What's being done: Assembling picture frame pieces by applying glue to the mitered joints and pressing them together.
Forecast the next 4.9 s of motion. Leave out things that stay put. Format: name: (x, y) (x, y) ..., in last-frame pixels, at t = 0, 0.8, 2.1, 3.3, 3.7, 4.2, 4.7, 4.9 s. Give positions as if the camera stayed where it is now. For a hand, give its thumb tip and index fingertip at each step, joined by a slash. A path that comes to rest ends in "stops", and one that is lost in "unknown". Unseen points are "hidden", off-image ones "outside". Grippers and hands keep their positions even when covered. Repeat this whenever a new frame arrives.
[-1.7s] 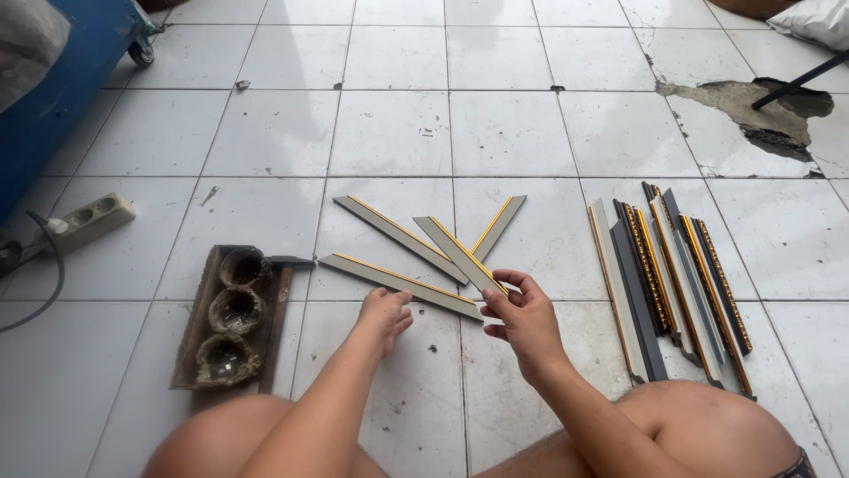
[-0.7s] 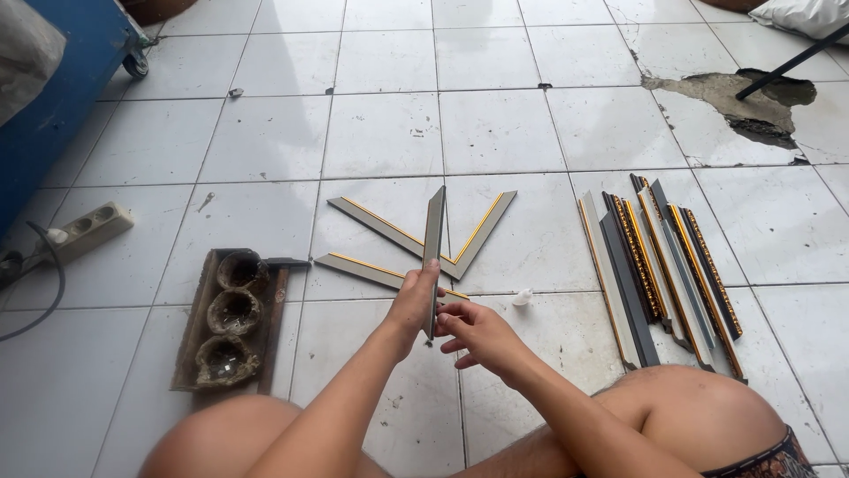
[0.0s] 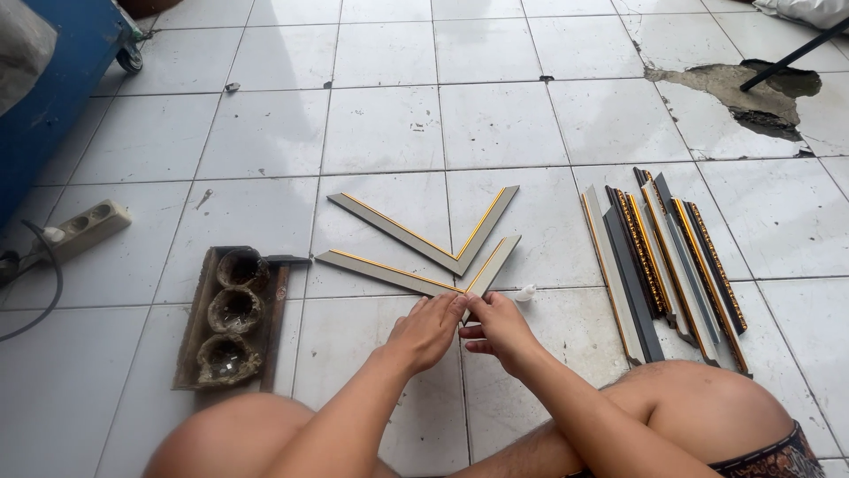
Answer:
long grey frame strip with gold trim: (391, 276) (388, 280) (368, 286) (380, 279) stops
L-shaped grey and gold frame half: (422, 247) (403, 242) (401, 247) (402, 263) stops
left hand: (453, 285)/(453, 287) (457, 304)/(438, 290) (441, 301)/(434, 272) (453, 321)/(448, 306) stops
right hand: (461, 305)/(462, 303) (475, 306)/(479, 303) (480, 325)/(471, 301) (472, 308)/(471, 333) stops

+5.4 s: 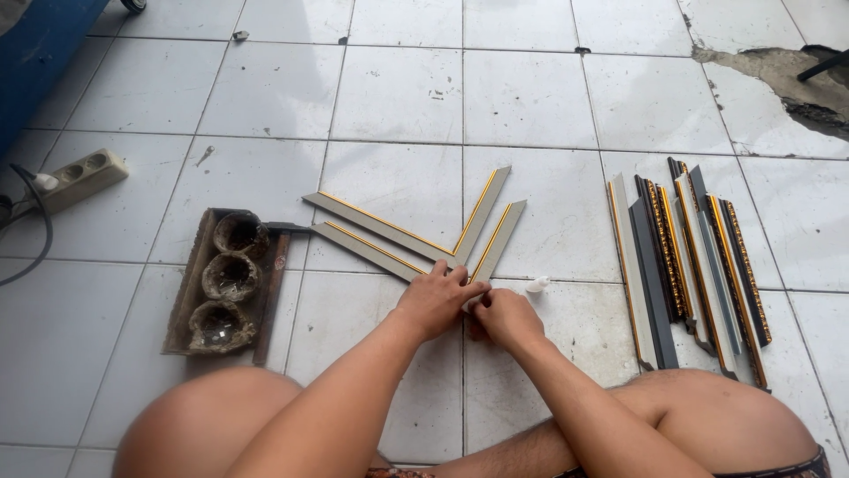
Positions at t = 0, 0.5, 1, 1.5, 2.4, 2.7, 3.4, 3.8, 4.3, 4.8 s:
small white glue bottle: (536, 285) (536, 285) (536, 285) (536, 285) (536, 285) (541, 285) (492, 323) stops
right hand: (475, 308)/(480, 317) (477, 320)/(478, 324) (478, 319)/(475, 322) (481, 324)/(482, 322) (538, 312)/(558, 268) (525, 293)/(522, 283) (493, 338)/(503, 337) (493, 339)/(506, 342) (490, 339)/(505, 343) (487, 335)/(503, 344)

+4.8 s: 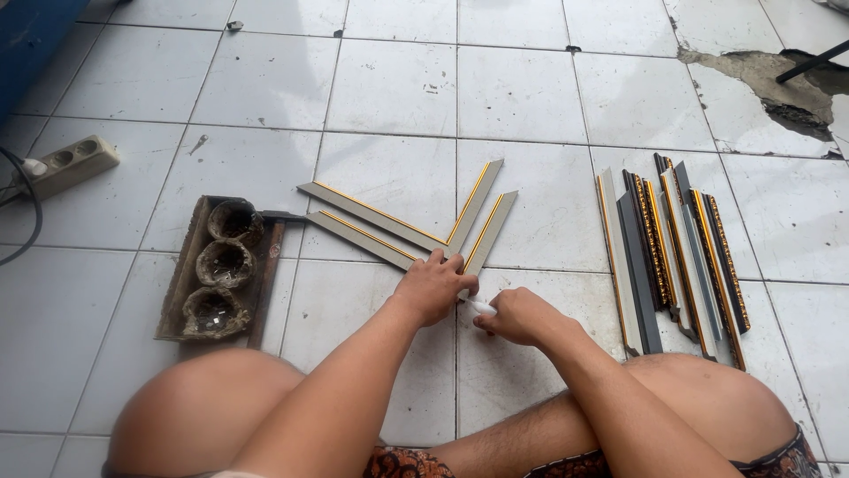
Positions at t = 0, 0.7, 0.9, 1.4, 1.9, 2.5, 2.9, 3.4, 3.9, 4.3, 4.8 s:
small white glue bottle: (483, 308) (484, 308) (484, 308) (489, 310) (529, 256) stops
right hand: (480, 320)/(495, 330) (480, 321)/(495, 335) (480, 320)/(495, 334) (491, 324)/(501, 331) (523, 266)/(527, 260) (555, 268)/(552, 233) (483, 282)/(482, 289) (480, 310)/(471, 308) (484, 311)/(486, 311) (469, 298)/(481, 334) (468, 315)/(482, 331)

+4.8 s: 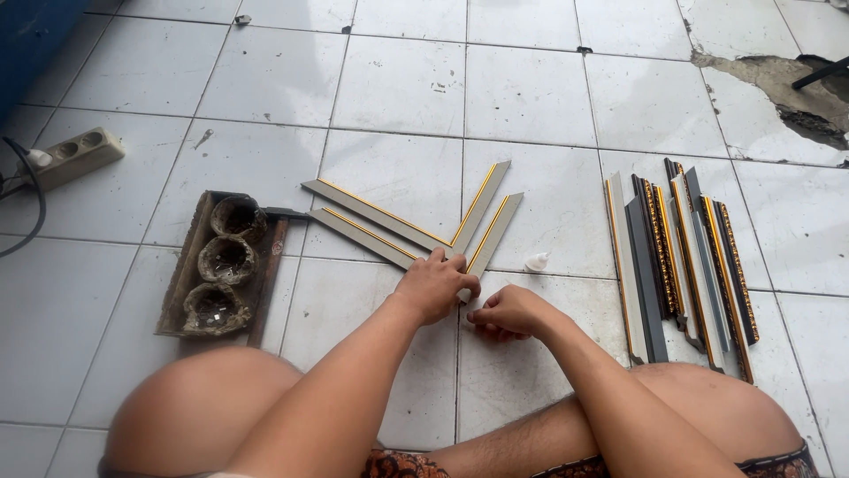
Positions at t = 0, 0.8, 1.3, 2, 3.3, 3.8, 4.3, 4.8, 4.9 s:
short grey frame strip with gold trim: (491, 243) (490, 244) (493, 245) (492, 248) (503, 251) (527, 225) (556, 243) (548, 289) (552, 295)
long grey frame strip with gold trim: (383, 248) (383, 248) (383, 250) (385, 251) (376, 252) (391, 199) (408, 158) (401, 158) (404, 145)
left hand: (455, 295)/(469, 289) (457, 295)/(468, 303) (462, 303)/(474, 276) (460, 302)/(456, 275) (441, 263)/(437, 298) (447, 257)/(437, 249) (447, 250)/(436, 220) (454, 289)/(416, 211) (459, 290)/(433, 204)
right hand: (472, 316)/(485, 332) (479, 320)/(485, 331) (479, 318)/(484, 331) (483, 319)/(485, 332) (476, 271)/(471, 282) (474, 265)/(472, 264) (471, 264)/(467, 247) (472, 281)/(470, 271) (470, 278)/(466, 266)

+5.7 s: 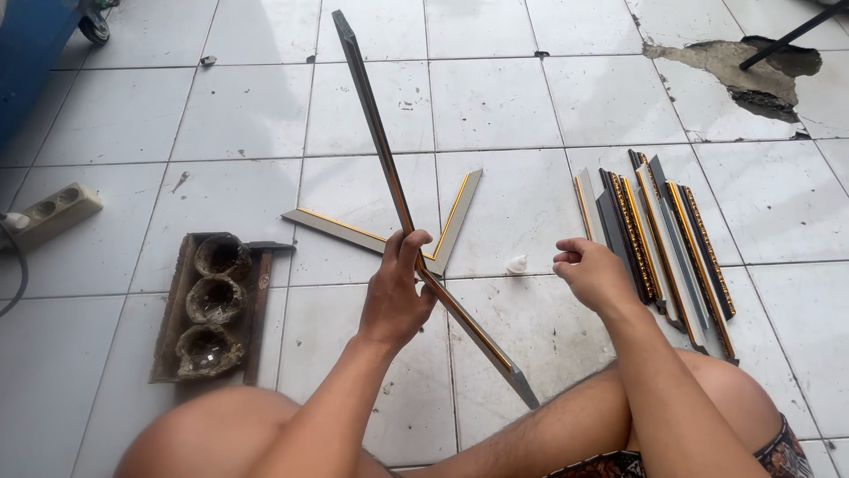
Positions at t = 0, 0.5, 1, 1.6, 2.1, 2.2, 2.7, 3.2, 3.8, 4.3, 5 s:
short grey frame strip with gold trim: (480, 337) (475, 354) (457, 368) (463, 374) (463, 375) (463, 375) (464, 376) (464, 377) (484, 366) (489, 366) (514, 275)
long grey frame strip with gold trim: (379, 139) (418, 145) (431, 140) (445, 137) (447, 140) (449, 139) (450, 141) (449, 142) (443, 142) (431, 142) (375, 156)
small white glue bottle: (516, 266) (514, 259) (481, 294) (473, 293) (472, 292) (471, 292) (471, 292) (469, 294) (489, 288) (491, 301) (491, 301)
left hand: (424, 287)/(429, 240) (424, 286)/(440, 249) (424, 285)/(444, 258) (425, 285)/(451, 259) (423, 285)/(451, 258) (423, 285)/(452, 258) (425, 286)/(451, 258) (423, 285)/(450, 258) (429, 287)/(451, 257) (429, 287)/(446, 255) (413, 281)/(426, 236)
right hand: (561, 271)/(560, 248) (510, 267)/(506, 256) (482, 312)/(483, 316) (469, 309)/(469, 304) (466, 305)/(470, 304) (465, 305)/(471, 305) (461, 302)/(471, 302) (459, 300)/(471, 309) (492, 297)/(484, 281) (532, 278)/(510, 250) (454, 279)/(441, 260)

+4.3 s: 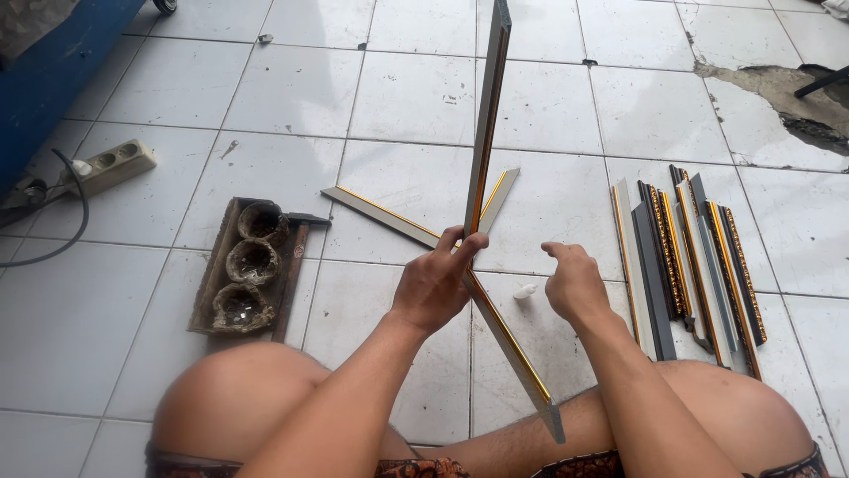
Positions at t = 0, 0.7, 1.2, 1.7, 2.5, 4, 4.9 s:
short grey frame strip with gold trim: (516, 353) (552, 267) (569, 245) (570, 235) (468, 206) stops
long grey frame strip with gold trim: (486, 130) (430, 138) (430, 157) (443, 173) (404, 188) (378, 238) (379, 240)
small white glue bottle: (523, 293) (523, 293) (523, 293) (523, 293) (523, 293) (472, 277) (472, 278)
left hand: (464, 272)/(487, 241) (449, 265)/(468, 221) (465, 276)/(476, 229) (478, 289)/(478, 218) (441, 237)/(427, 225) (413, 250)/(393, 256) (413, 254)/(392, 259)
right hand: (564, 278)/(545, 248) (494, 263)/(482, 245) (509, 255)/(494, 248) (518, 251)/(503, 241) (547, 254)/(538, 225) (463, 287)/(467, 286) (462, 288)/(466, 287)

